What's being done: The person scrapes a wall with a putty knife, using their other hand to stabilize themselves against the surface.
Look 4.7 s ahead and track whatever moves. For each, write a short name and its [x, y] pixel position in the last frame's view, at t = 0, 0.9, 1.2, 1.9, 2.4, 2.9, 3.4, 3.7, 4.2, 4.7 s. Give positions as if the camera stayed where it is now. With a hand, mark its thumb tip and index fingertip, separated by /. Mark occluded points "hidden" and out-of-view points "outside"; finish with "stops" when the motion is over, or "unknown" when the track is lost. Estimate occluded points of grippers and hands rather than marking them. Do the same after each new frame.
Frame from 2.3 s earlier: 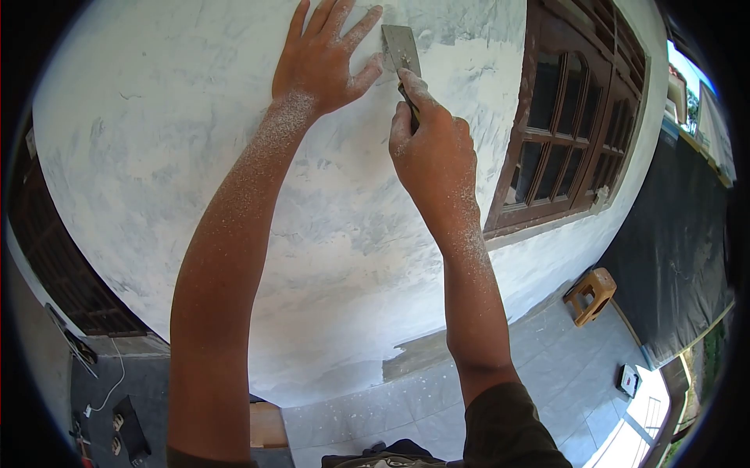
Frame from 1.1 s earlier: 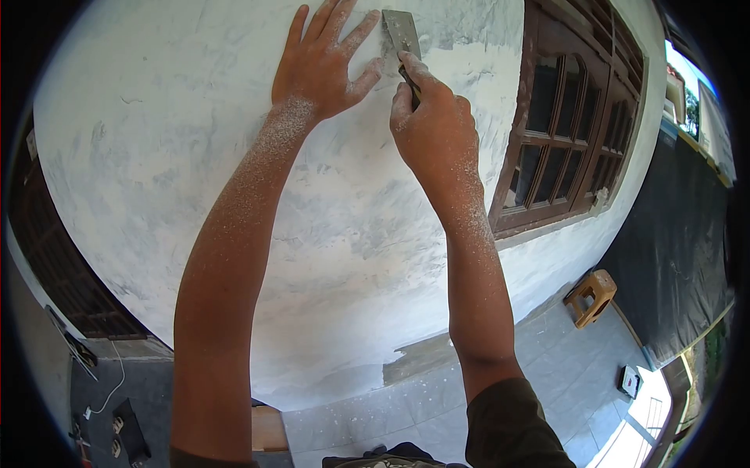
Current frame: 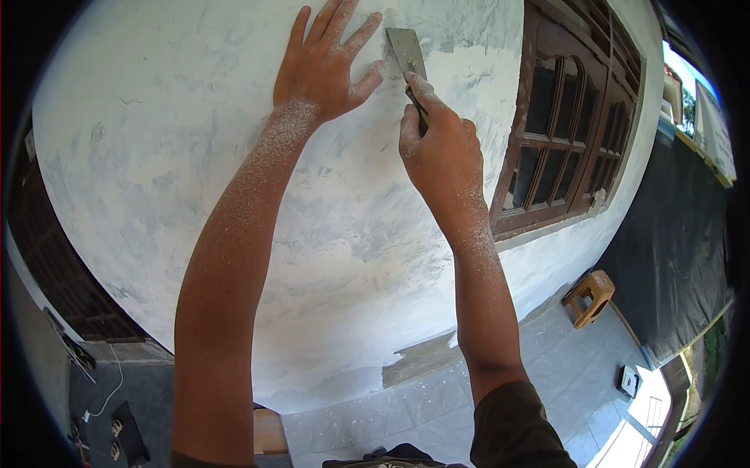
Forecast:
metal putty knife with black handle: [412, 70] [409, 58] [407, 52] [408, 59] [405, 45] [405, 62] [405, 43] [406, 45] [403, 56] [402, 41]
right hand: [412, 111]/[414, 85] [409, 97]/[410, 70] [409, 94]/[409, 67] [409, 100]/[410, 75] [406, 92]/[407, 68] [406, 102]/[407, 77] [404, 80]/[405, 58] [406, 83]/[405, 61] [401, 96]/[402, 71] [402, 78]/[403, 55]

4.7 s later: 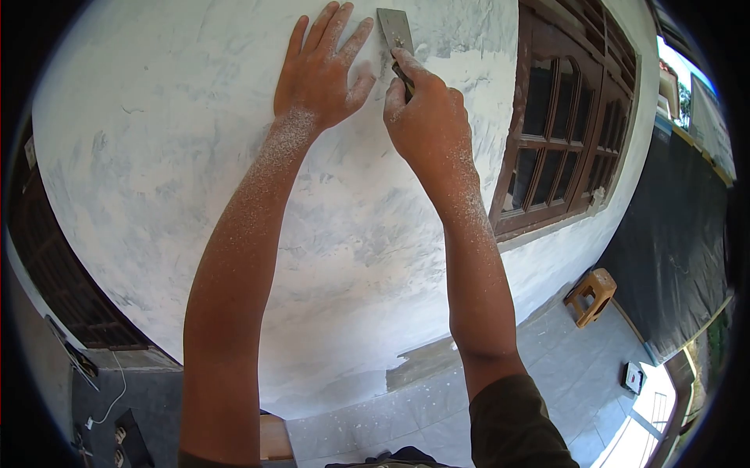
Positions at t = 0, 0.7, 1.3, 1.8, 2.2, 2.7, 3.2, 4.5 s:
metal putty knife with black handle: [400, 48] [398, 47] [401, 49] [403, 66] [405, 66] [401, 47] [402, 55] [405, 69]
right hand: [401, 85]/[401, 62] [397, 86]/[400, 59] [400, 92]/[401, 69] [403, 106]/[403, 82] [405, 99]/[404, 73] [402, 88]/[402, 63] [404, 92]/[402, 68] [407, 109]/[407, 85]

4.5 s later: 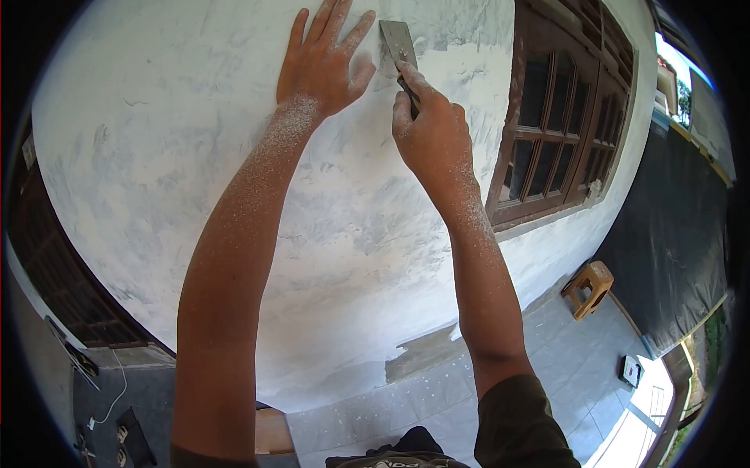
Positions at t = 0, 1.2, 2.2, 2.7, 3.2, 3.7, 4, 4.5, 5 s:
metal putty knife with black handle: [403, 61] [403, 40] [401, 33] [402, 42] [402, 32] [400, 41] [399, 49] [399, 23] [402, 46]
right hand: [405, 99]/[404, 77] [406, 80]/[404, 56] [403, 70]/[400, 48] [403, 75]/[401, 55] [405, 73]/[403, 50] [400, 77]/[400, 50] [399, 83]/[398, 58] [399, 57]/[396, 35] [402, 82]/[398, 59]

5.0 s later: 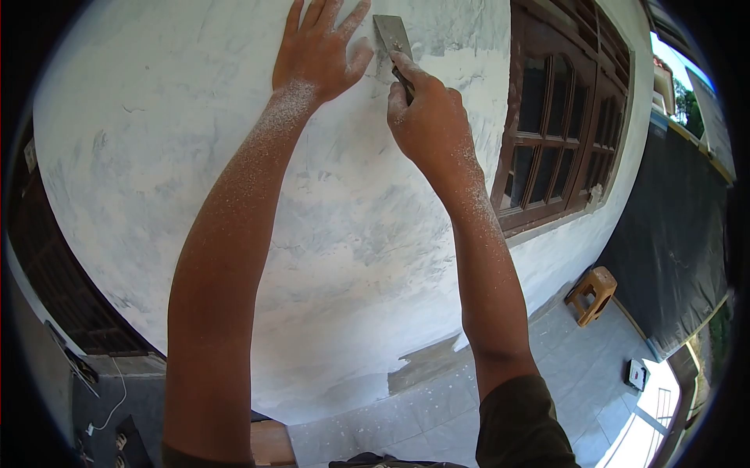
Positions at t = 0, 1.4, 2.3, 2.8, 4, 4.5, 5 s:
metal putty knife with black handle: [398, 51] [394, 34] [396, 39] [395, 19] [397, 35] [393, 12] [393, 27]
right hand: [399, 87]/[395, 65] [392, 75]/[395, 50] [392, 72]/[393, 48] [392, 58]/[392, 34] [394, 66]/[394, 41] [391, 51]/[394, 26] [390, 58]/[394, 33]

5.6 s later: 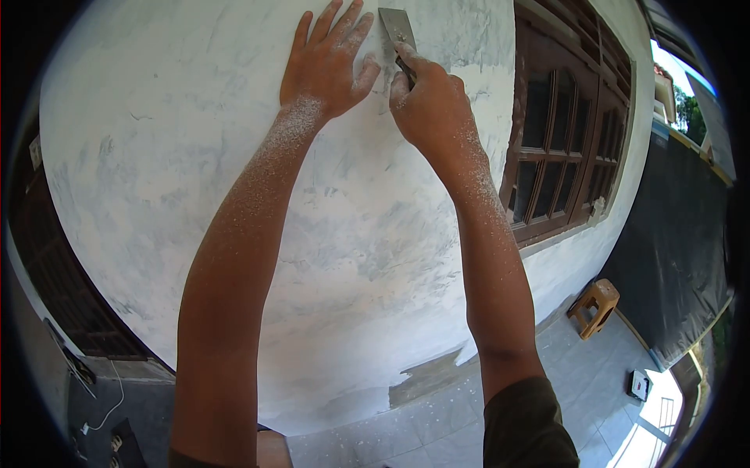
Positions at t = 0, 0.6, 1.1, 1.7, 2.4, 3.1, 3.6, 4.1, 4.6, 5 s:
metal putty knife with black handle: [403, 42] [404, 43] [401, 17] [402, 18] [402, 15] [403, 20] [402, 20] [403, 14] [405, 27] [402, 8]
right hand: [400, 73]/[403, 47] [401, 74]/[402, 48] [400, 59]/[401, 33] [400, 56]/[402, 30] [401, 57]/[402, 30] [402, 55]/[400, 31] [400, 56]/[400, 31] [402, 51]/[402, 29] [405, 58]/[404, 37] [401, 42]/[402, 20]

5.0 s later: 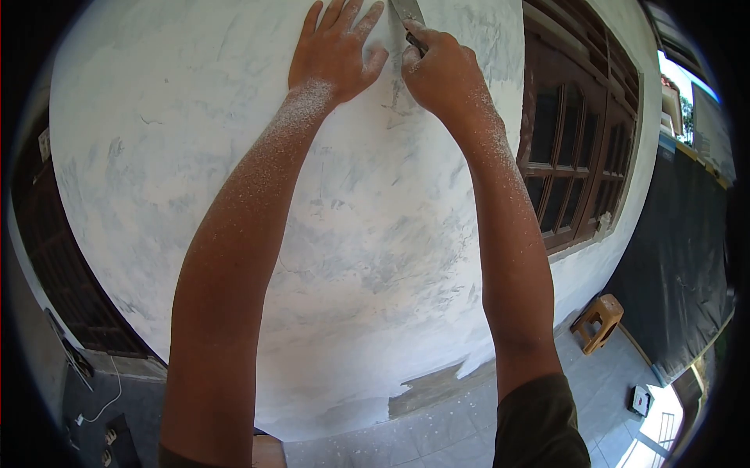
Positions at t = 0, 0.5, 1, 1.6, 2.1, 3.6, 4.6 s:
metal putty knife with black handle: [412, 21] [414, 39] [411, 18] [411, 17] [412, 35] [412, 13] [418, 21]

